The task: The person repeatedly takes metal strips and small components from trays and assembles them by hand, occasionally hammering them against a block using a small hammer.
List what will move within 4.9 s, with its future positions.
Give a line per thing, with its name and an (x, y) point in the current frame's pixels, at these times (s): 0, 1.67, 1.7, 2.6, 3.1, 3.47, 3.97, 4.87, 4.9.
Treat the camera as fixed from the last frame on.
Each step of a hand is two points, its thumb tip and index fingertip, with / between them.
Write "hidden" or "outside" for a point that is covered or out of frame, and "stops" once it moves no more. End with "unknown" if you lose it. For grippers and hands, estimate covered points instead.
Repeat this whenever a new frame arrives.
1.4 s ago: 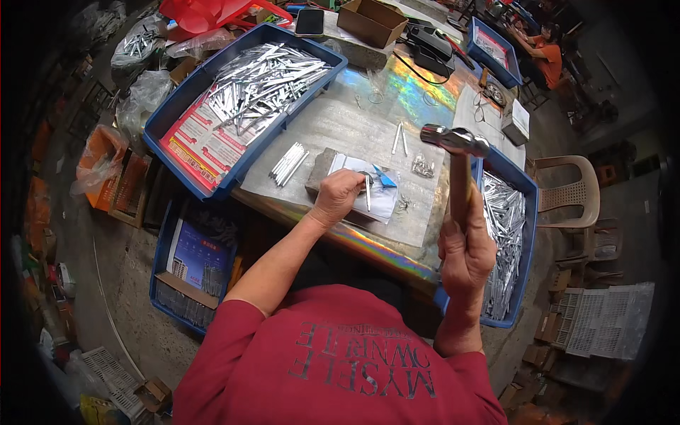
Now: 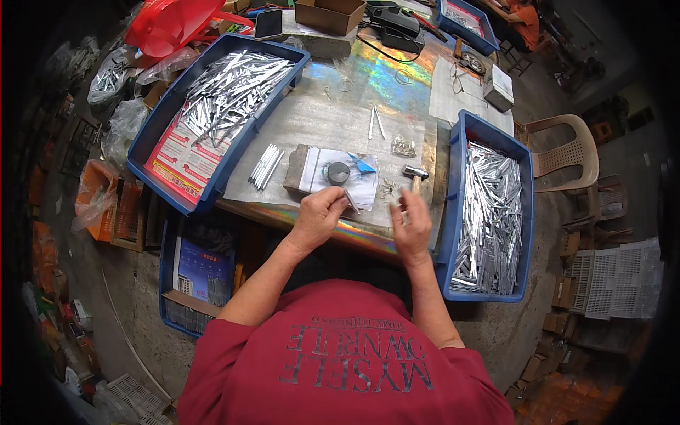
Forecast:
thin silver metal strip: (350, 200) (271, 166) (271, 166) hidden hidden hidden hidden hidden hidden
thin silver metal strip: hidden hidden hidden hidden (210, 128) (280, 174) (334, 208) (341, 222) (341, 221)
left hand: (344, 198)/(343, 197) (266, 176)/(262, 179) (268, 176)/(263, 179) (231, 158)/(229, 157) (212, 134)/(210, 136) (278, 165)/(280, 169) (333, 203)/(334, 201) (332, 237)/(331, 233) (332, 237)/(331, 233)
right hand: (394, 205)/(403, 190) (383, 214)/(375, 213) (384, 213)/(376, 213) unknown

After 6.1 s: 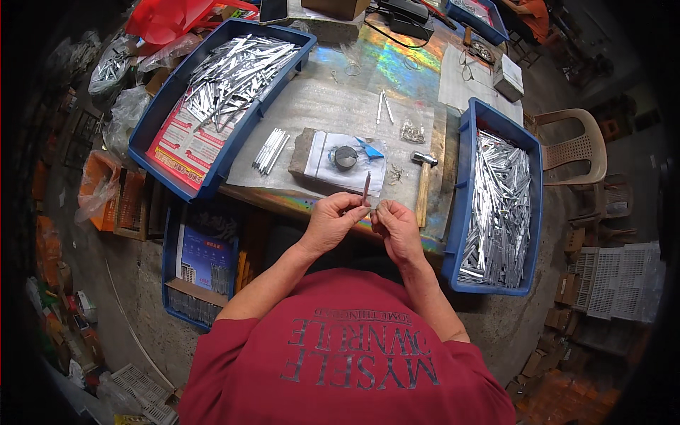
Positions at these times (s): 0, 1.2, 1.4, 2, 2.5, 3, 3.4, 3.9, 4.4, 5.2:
thin silver metal strip: (365, 191) (358, 197) (354, 188) (341, 189) (340, 190) (340, 190) (338, 190) (337, 191) (334, 190) (331, 185)
left hand: (366, 207)/(368, 204) (360, 206)/(357, 207) (362, 204)/(362, 203) (350, 195)/(354, 198) (349, 197)/(351, 200) (352, 199)/(353, 202) (350, 198)/(351, 203) (350, 201)/(352, 204) (346, 196)/(348, 199) (346, 193)/(349, 195)
right hand: (382, 203)/(378, 212) (370, 207)/(378, 200) (369, 208)/(376, 199) (364, 212)/(370, 204) (364, 212)/(371, 204) (364, 212)/(374, 205) (363, 212)/(372, 205) (362, 213)/(371, 204) (365, 207)/(367, 201) (362, 205)/(356, 211)

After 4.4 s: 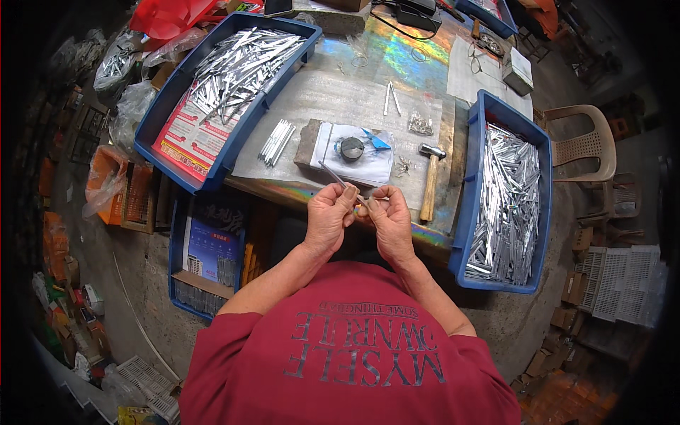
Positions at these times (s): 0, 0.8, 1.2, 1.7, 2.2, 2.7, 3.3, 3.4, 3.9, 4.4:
small wooden-handled hammer: (430, 178) (430, 178) (430, 178) (430, 178) (430, 178) (430, 178) (430, 178) (430, 178) (431, 169) (420, 134)
thin silver metal strip: (340, 182) (337, 177) (326, 136) (332, 134) (351, 142) (353, 142) (360, 158) stops
left hand: (352, 188)/(355, 191) (353, 185)/(355, 187) (342, 144)/(343, 144) (343, 139)/(344, 141) (354, 145)/(352, 143) stops
right hand: (372, 200)/(374, 193) (368, 197)/(363, 204) (380, 197)/(367, 198) (386, 200)/(374, 202) (397, 167)/(386, 168) (354, 140)/(357, 136) (382, 180)/(390, 161) (419, 174)/(433, 159) (423, 182)/(429, 173) (426, 180)/(441, 141)

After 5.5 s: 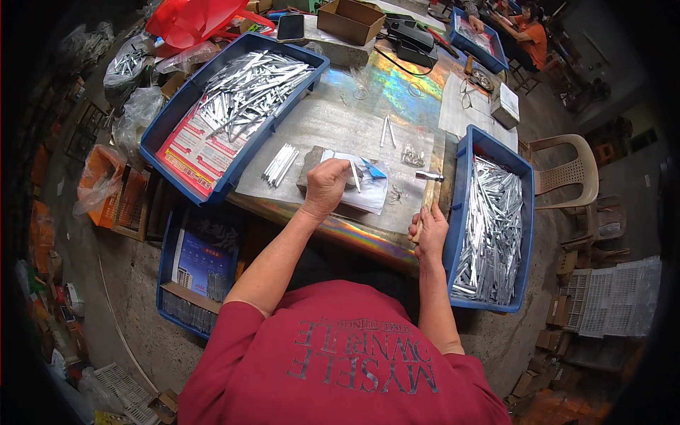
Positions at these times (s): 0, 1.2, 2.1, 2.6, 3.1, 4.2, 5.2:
thin silver metal strip: (355, 175) (372, 212) (308, 187) (282, 163) hidden hidden hidden
thin silver metal strip: hidden hidden hidden hidden hidden (244, 143) (356, 220)
left hand: (352, 168)/(351, 166) (369, 218)/(366, 212) (313, 194)/(311, 192) (277, 171)/(272, 172) (252, 139)/(251, 138) (243, 124)/(242, 118) (340, 207)/(346, 210)
right hand: (424, 206)/(427, 193) (374, 213)/(379, 210) (386, 209)/(376, 209) (380, 217)/(370, 220) (378, 220)/(370, 222) (374, 224)/(366, 227) (374, 229)/(370, 234)

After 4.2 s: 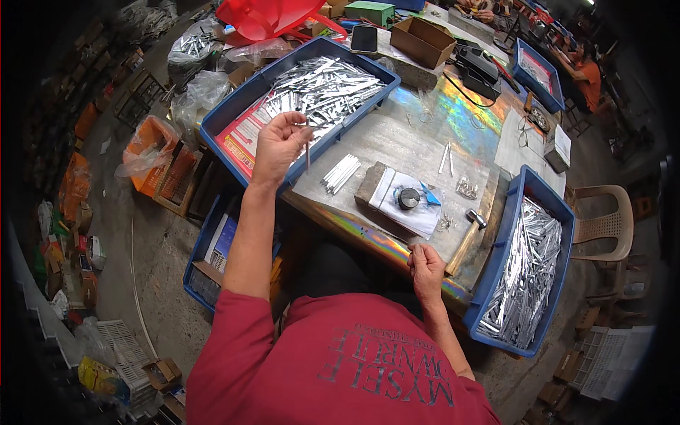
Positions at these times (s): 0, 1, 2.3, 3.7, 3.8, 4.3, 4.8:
thin silver metal strip: (307, 146) (402, 239) (390, 234) stops
left hand: (309, 127)/(309, 121) (391, 225)/(395, 228) (390, 248)/(390, 251) unknown
right hand: (418, 246)/(410, 248) (417, 250)/(412, 255) (445, 233)/(446, 232) (406, 251)/(410, 241) stops

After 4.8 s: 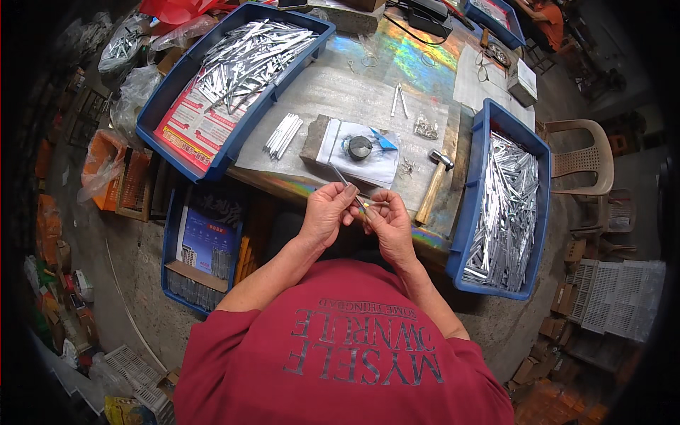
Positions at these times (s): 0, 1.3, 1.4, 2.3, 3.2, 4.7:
small wooden-handled hammer: (433, 184) (433, 184) (433, 184) (433, 184) (433, 184) (426, 167)
thin silver metal strip: (348, 188) (338, 165) (335, 159) (337, 131) (358, 137) (369, 160)
left hand: (352, 186)/(354, 193) (352, 171)/(356, 175) (349, 165)/(353, 170) (349, 137)/(351, 138) (362, 147)/(361, 143) (365, 149)/(362, 145)
right hand: (369, 209)/(373, 195) (378, 198)/(386, 183) (378, 197)/(386, 182) (390, 202)/(389, 193) (363, 137)/(367, 126) (425, 191)/(428, 174)

